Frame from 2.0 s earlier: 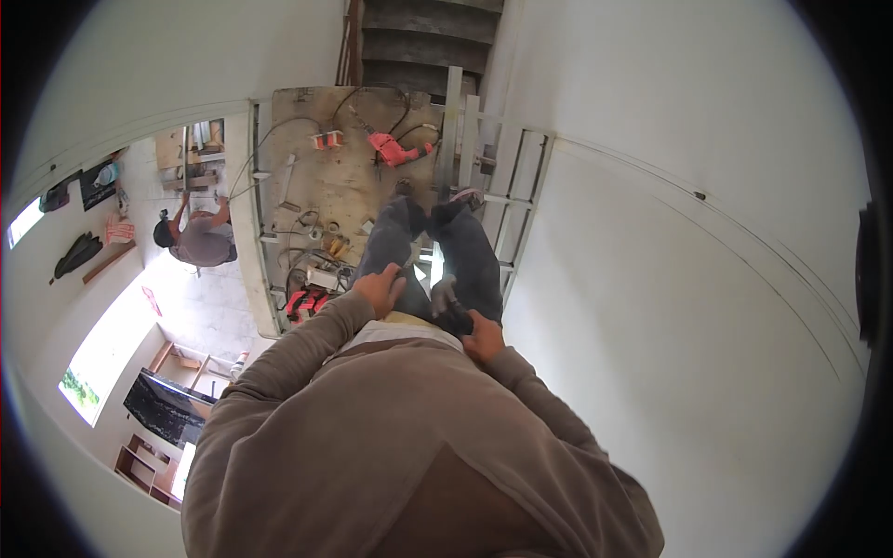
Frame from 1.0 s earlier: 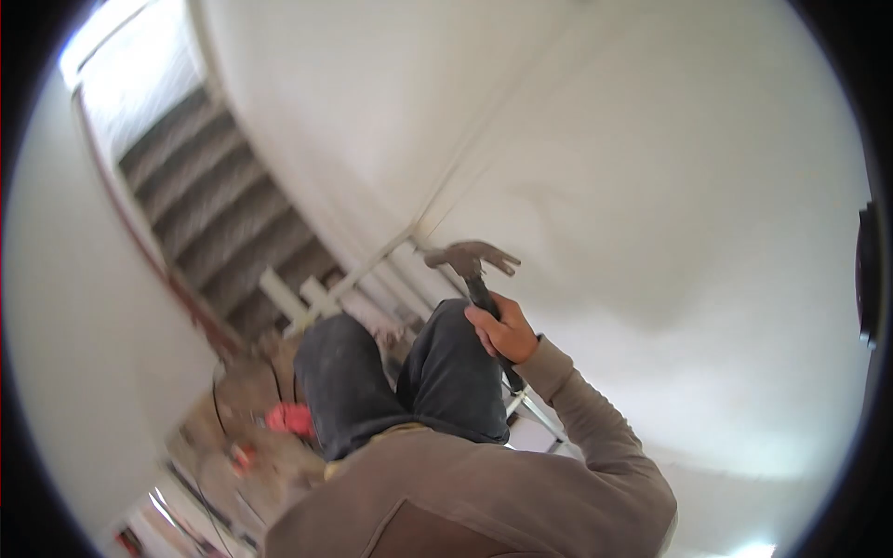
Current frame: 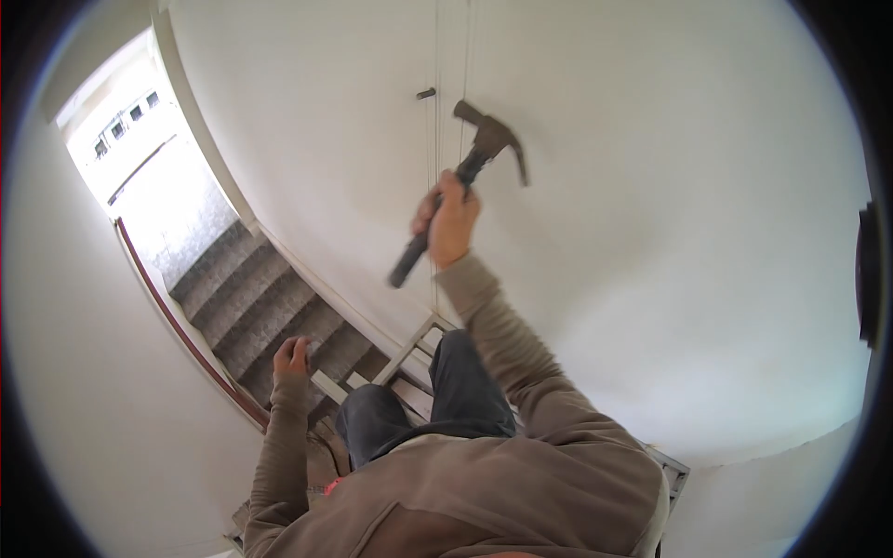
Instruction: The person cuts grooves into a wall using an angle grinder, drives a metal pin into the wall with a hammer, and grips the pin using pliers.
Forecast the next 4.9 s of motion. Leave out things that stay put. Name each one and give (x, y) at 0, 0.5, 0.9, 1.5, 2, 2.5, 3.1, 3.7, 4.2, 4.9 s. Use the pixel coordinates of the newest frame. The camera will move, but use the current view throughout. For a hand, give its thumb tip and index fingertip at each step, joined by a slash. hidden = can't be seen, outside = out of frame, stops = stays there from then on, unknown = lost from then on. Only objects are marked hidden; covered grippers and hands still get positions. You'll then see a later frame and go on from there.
claw hammer with black handle: (466, 172) (392, 166) (396, 171) (433, 140) (485, 5) (526, 79) (519, 30) outside (504, 52) (462, 154)
left hand: (303, 340)/(309, 345) (303, 392)/(308, 397) (259, 368)/(267, 375) (362, 98)/(356, 118) (429, 93)/(405, 103) (381, 80)/(375, 85) (314, 401)/(331, 410) (296, 472)/(305, 466) (310, 435)/(304, 410) (365, 444)/(372, 437)
right hand: (448, 167)/(440, 188) (412, 146)/(398, 161) (410, 145)/(398, 161) (415, 145)/(427, 176) outside/(474, 17) outside/(487, 16) outside/(502, 16) outside/(499, 18) (468, 51)/(482, 81) (440, 147)/(441, 172)

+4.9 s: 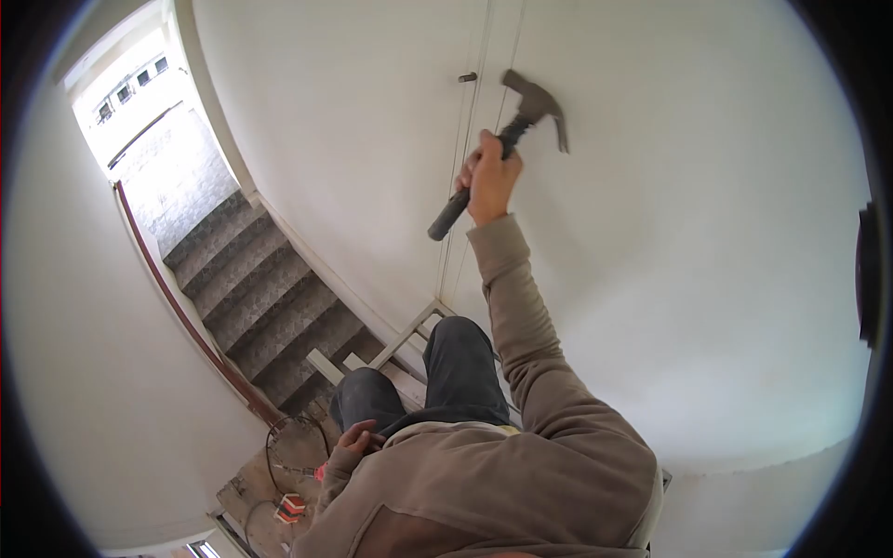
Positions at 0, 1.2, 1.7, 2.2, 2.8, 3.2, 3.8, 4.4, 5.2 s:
claw hammer with black handle: (502, 144) (417, 330) (431, 320) (434, 320) (441, 313) (449, 311) (453, 314) (451, 315) (499, 285)
yellow-handled pliers: hidden outside outside outside (376, 191) (440, 126) (447, 117) stops
left hand: (364, 429)/(371, 422) outside outside (332, 557)/(332, 554) (389, 256)/(392, 208) (438, 184)/(436, 141) (447, 178)/(442, 125) (451, 176)/(444, 124) (461, 168)/(431, 134)
right hand: (481, 134)/(480, 158) (425, 342)/(435, 337) (434, 335)/(443, 331) (430, 332)/(438, 330) (443, 329)/(449, 321) (449, 326)/(456, 319) (454, 328)/(462, 322) (451, 330)/(459, 325) (484, 297)/(489, 302)

